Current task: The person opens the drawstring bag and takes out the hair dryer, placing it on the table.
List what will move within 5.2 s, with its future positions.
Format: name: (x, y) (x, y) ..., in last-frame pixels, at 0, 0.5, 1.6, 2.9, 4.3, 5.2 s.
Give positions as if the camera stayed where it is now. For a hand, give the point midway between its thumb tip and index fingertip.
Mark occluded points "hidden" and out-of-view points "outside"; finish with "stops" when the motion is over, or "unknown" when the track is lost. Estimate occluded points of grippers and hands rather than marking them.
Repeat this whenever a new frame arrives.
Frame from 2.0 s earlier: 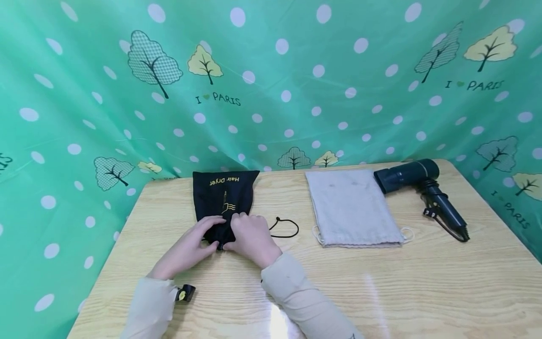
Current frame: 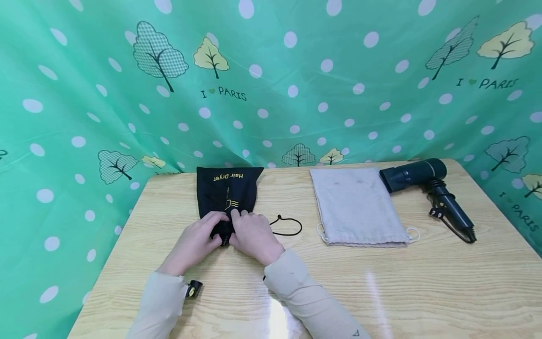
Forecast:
left hand: (218, 228) (220, 228) (219, 230) (218, 231) (205, 230) (202, 231)
right hand: (231, 228) (226, 230) (230, 229) (238, 224) (248, 225) (252, 225)

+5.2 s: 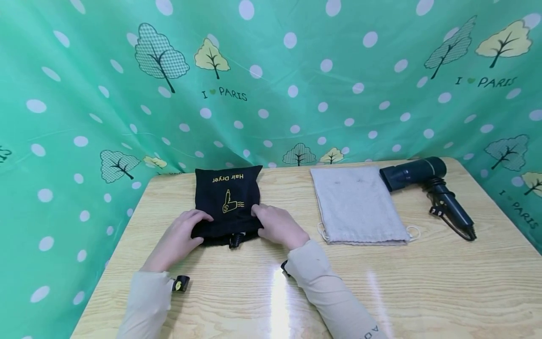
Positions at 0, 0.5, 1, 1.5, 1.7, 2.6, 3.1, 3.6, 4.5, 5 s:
black drawstring bag: (228, 204) (228, 205) (228, 205) (227, 204) (226, 204) (217, 206) (219, 208) (217, 208) (223, 212) (224, 210)
left hand: (203, 230) (201, 230) (201, 231) (209, 242) (212, 245) (229, 251) (208, 231) (210, 236) (187, 202) (185, 203)
right hand: (252, 224) (254, 223) (255, 224) (239, 219) (236, 218) (241, 217) (238, 220) (239, 217) (262, 238) (258, 234)

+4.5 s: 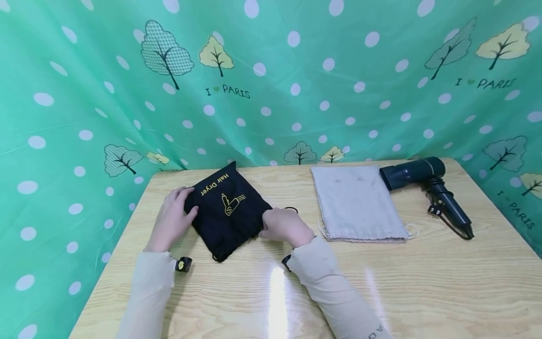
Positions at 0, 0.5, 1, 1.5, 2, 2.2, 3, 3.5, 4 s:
left hand: (189, 198) (187, 199) (180, 201) (173, 202) (171, 202) (169, 202) (166, 201) (168, 205) (165, 207)
right hand: (264, 234) (259, 230) (258, 220) (259, 220) (259, 219) (261, 218) (266, 216) (269, 215) (275, 213)

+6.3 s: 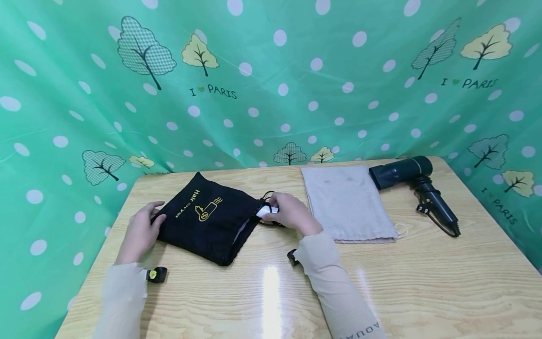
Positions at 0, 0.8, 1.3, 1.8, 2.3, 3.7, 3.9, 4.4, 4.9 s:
white hair dryer: (264, 212) (265, 212) (265, 212) (251, 222) (252, 223) (250, 219) (248, 215) stops
left hand: (157, 209) (160, 204) (165, 206) (156, 208) (167, 204) (173, 189) (164, 189) (168, 185) (192, 201)

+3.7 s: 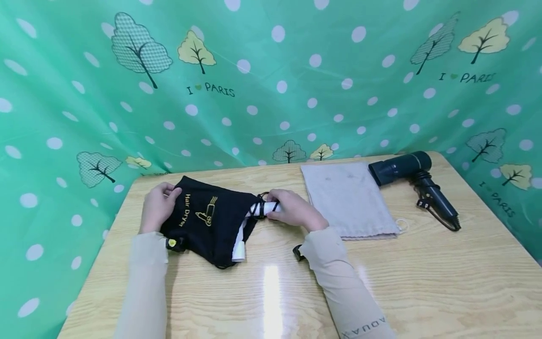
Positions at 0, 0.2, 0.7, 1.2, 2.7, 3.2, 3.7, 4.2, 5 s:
black drawstring bag: (206, 218) (200, 219) (203, 218) (205, 218) (195, 222) (194, 222) (183, 227) (176, 230) (176, 230)
white hair dryer: (251, 218) (248, 214) (248, 212) (247, 212) (252, 207) (252, 206) (254, 199) (258, 193) (263, 189)
left hand: (171, 190) (162, 190) (166, 186) (191, 202) (174, 209) (186, 212) (178, 217) (181, 215) (194, 222)
right hand: (265, 211) (271, 210) (264, 203) (259, 204) (273, 206) (274, 205) (275, 201) (276, 204) (280, 201)

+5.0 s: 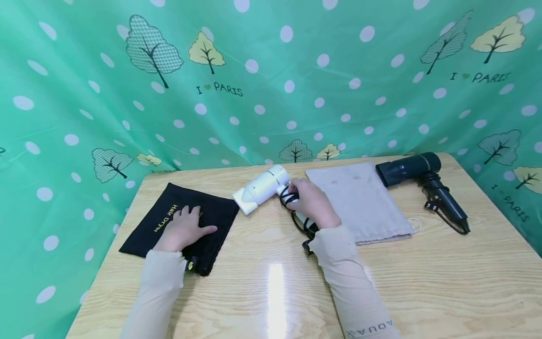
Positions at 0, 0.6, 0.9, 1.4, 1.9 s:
black drawstring bag: (184, 226) (188, 223) (188, 223) (195, 221) hidden
white hair dryer: (269, 187) (279, 184) (279, 184) (280, 183) hidden
left hand: (202, 219) (208, 218) (212, 220) (217, 226) unknown

